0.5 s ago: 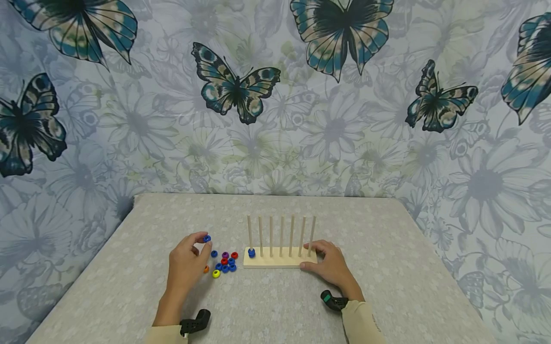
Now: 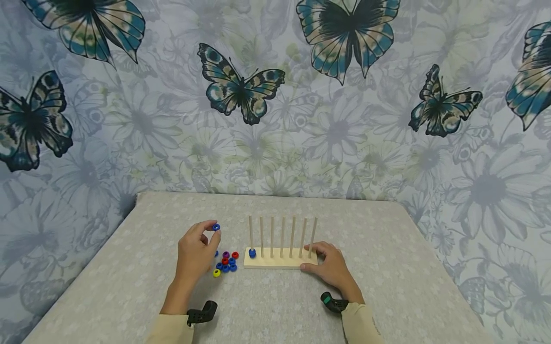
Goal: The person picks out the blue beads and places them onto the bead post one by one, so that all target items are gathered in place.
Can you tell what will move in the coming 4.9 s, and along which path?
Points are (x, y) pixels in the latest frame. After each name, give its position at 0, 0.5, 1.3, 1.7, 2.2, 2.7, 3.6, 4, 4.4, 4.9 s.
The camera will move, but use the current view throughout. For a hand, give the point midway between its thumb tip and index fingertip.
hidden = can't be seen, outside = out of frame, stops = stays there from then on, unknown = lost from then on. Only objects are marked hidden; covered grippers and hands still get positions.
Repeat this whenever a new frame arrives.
blue bead: (216, 227) (224, 220) (232, 210) (237, 209) (242, 209) (246, 210) (249, 213) stops
left hand: (211, 227) (219, 218) (229, 209) (233, 209) (238, 209) (242, 210) (246, 212) stops

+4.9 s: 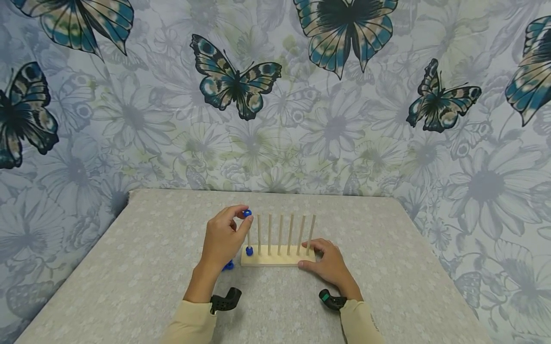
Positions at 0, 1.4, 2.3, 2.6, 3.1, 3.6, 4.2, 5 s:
blue bead: (247, 213) (249, 246) stops
left hand: (244, 213) (239, 211) (229, 215) (225, 217) (211, 222) (207, 230) (206, 235) (208, 242)

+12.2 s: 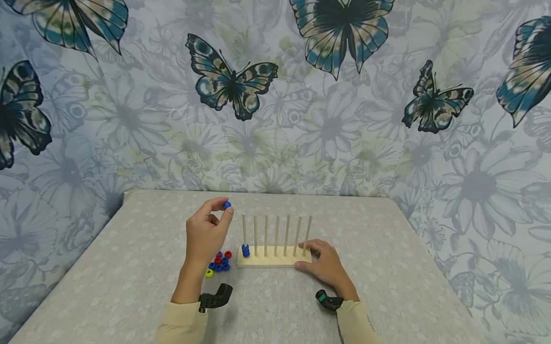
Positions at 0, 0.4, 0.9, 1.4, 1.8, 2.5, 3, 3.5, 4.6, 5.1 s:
blue bead: (226, 204) (235, 206) (239, 208) (242, 210) (242, 211) (244, 213) (244, 214) (244, 215) (245, 244) (245, 244)
left hand: (224, 204) (233, 206) (237, 207) (239, 209) (240, 210) (241, 212) (241, 213) (241, 215) (240, 214) (232, 213)

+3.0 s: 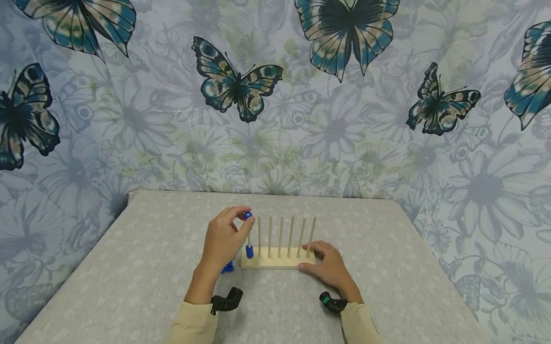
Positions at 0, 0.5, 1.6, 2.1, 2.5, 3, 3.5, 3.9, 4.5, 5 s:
blue bead: (248, 215) (248, 216) (249, 245) stops
left hand: (246, 214) (246, 216) (244, 215) (236, 214) (229, 219) (219, 229) (210, 244) (209, 252) (211, 262) (213, 268)

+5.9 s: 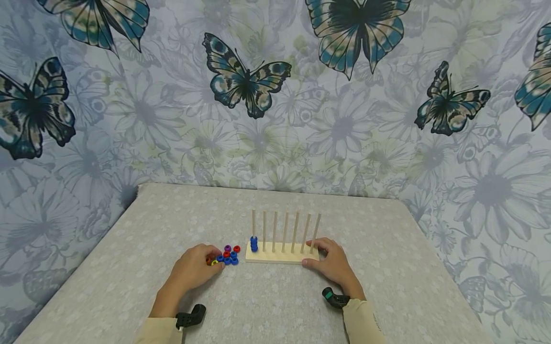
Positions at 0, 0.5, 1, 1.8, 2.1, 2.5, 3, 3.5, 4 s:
blue bead: (220, 259) (220, 259) (221, 259) (220, 257) (220, 254) (218, 248) (217, 244) (214, 239) (206, 225)
left hand: (217, 260) (217, 261) (216, 261) (217, 258) (216, 255) (214, 248) (213, 244) (210, 238) (202, 225)

